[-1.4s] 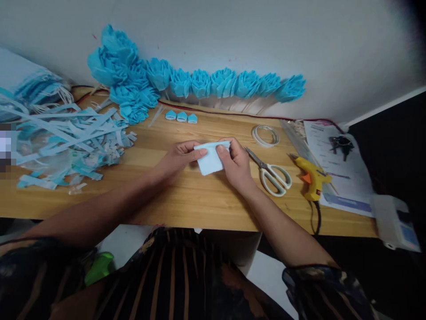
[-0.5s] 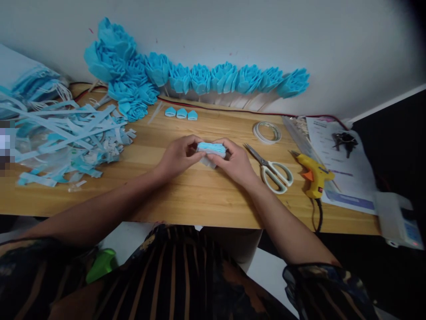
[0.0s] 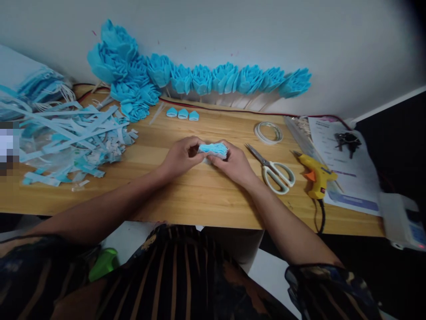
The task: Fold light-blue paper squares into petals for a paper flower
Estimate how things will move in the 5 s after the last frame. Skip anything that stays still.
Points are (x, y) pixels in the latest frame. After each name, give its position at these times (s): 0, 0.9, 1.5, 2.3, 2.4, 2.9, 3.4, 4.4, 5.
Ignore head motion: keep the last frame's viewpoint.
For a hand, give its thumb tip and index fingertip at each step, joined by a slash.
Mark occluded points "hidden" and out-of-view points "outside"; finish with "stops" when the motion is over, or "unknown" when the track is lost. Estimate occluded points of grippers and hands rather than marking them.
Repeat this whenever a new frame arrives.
stack of light-blue paper squares: (213, 150) (222, 140) (209, 144) (211, 148) (213, 146) (213, 147) (206, 160) (214, 159) (214, 159)
left hand: (206, 153)/(203, 151) (205, 139)/(204, 136) (206, 142)/(201, 143) (211, 155)/(207, 149) (210, 157)/(207, 152) (211, 160)/(207, 156) (200, 151)/(204, 137) (208, 188)/(210, 166) (205, 195)/(211, 168)
right hand: (208, 156)/(212, 152) (219, 143)/(220, 141) (206, 153)/(206, 143) (218, 144)/(217, 143) (220, 142)/(219, 142) (223, 139)/(225, 148) (214, 153)/(218, 159) (204, 184)/(204, 154) (221, 186)/(216, 163)

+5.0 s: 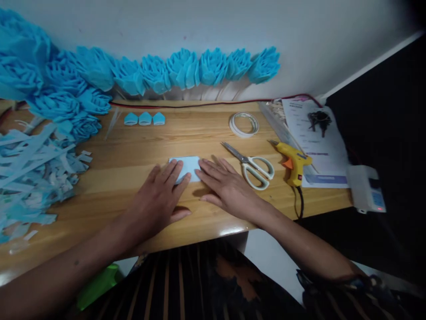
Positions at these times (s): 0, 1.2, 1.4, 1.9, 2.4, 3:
thin white tape roll: (244, 124) (243, 125) (243, 124) (214, 160) (192, 175) (183, 184)
left hand: (187, 206)/(188, 176) (189, 208)/(192, 179) (189, 208)/(191, 177) (179, 175)/(182, 160) (180, 187)/(182, 188) (174, 196)/(176, 194)
right hand: (200, 196)/(192, 171) (255, 133)/(251, 135) (254, 132)/(250, 134) (227, 161)/(218, 146) (203, 173)/(187, 162) (194, 181)/(183, 181)

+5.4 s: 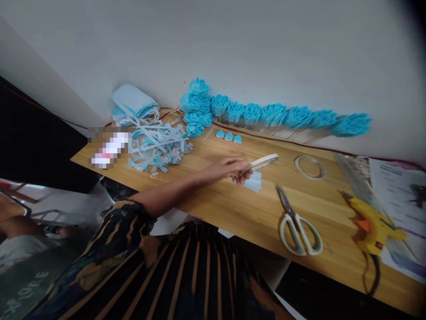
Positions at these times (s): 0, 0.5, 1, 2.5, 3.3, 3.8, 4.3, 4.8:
thin white tape roll: (262, 162) (262, 161) (261, 160) (261, 164) (265, 169) (266, 169) (268, 171) (262, 165)
white-handled scissors: (295, 221) (295, 221) (295, 221) (277, 211) (271, 197) (272, 197) (273, 200) (272, 214)
left hand: (252, 162)/(250, 174) (249, 161)/(249, 173) (247, 159)/(249, 170) (251, 168)/(249, 177) (254, 177)/(250, 184) (255, 177)/(252, 186) (255, 180)/(248, 188) (250, 168)/(244, 178)

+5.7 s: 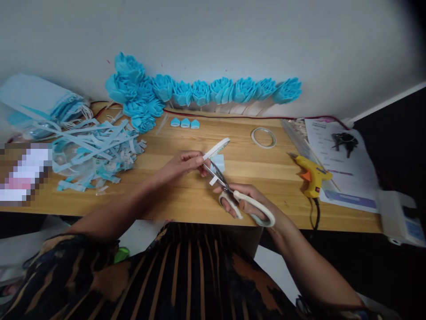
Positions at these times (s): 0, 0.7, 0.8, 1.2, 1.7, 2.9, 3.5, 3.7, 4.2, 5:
thin white tape roll: (216, 148) (221, 153) (221, 153) (223, 155) (226, 156) (222, 153) (222, 153) (224, 154) (221, 152) (214, 151)
left hand: (204, 159)/(209, 169) (208, 171)/(207, 177) (208, 171)/(206, 177) (209, 173)/(210, 179) (212, 168)/(211, 175) (208, 163)/(207, 175) (211, 164)/(207, 176) (211, 164)/(208, 176) (210, 162)/(207, 173) (203, 154)/(201, 173)
right hand: (241, 207)/(215, 193) (240, 202)/(213, 189) (242, 203)/(212, 189) (238, 201)/(213, 190) (231, 202)/(210, 191) (241, 200)/(217, 190) (242, 195)/(218, 189) (243, 196)/(219, 189) (222, 214)/(206, 198) (248, 212)/(217, 200)

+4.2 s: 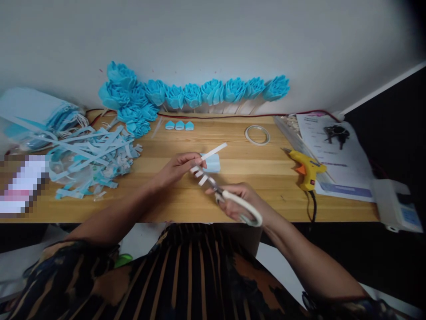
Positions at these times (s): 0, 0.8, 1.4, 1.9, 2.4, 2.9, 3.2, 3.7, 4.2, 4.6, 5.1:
thin white tape roll: (214, 151) (207, 150) (212, 155) (212, 155) (211, 154) (212, 153) (211, 153) (211, 148) (202, 144) (222, 136) (226, 136)
white-handled scissors: (226, 196) (233, 195) (226, 187) (223, 183) (224, 181) (225, 181) (228, 182) (230, 179) (226, 213) (280, 190) (273, 186)
left hand: (204, 161)/(202, 172) (196, 154)/(196, 172) (205, 167)/(203, 175) (204, 166)/(204, 174) (204, 165)/(205, 173) (203, 165)/(205, 173) (203, 164)/(205, 173) (201, 162)/(203, 174) (200, 154)/(195, 165) (224, 148)/(218, 151) (260, 195)/(248, 206)
right hand: (218, 211)/(202, 197) (242, 207)/(213, 198) (232, 197)/(207, 192) (229, 191)/(204, 187) (230, 187)/(204, 184) (231, 185)/(205, 182) (234, 185)/(208, 185) (237, 180)/(209, 181) (225, 234)/(201, 204) (282, 185)/(263, 186) (284, 187)/(258, 181)

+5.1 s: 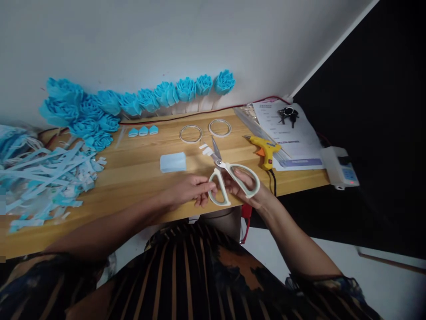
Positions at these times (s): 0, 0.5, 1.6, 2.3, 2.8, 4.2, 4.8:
stack of light-blue paper squares: (173, 163) (173, 163) (169, 166) (152, 166) (162, 160) (162, 161) (167, 159)
white-handled scissors: (226, 172) (220, 172) (210, 182) (217, 175) (217, 159) stops
left hand: (217, 183)/(212, 195) (204, 186)/(202, 196) (167, 167)/(171, 157) (158, 165)/(158, 159) (167, 160)/(164, 156) (163, 158)/(162, 146) (173, 166)/(170, 168)
right hand: (232, 170)/(217, 170) (234, 171)/(230, 167) (180, 161)/(180, 158) (209, 195)/(207, 186) (184, 174)/(186, 140) (168, 162)/(168, 142) (172, 151)/(176, 153)

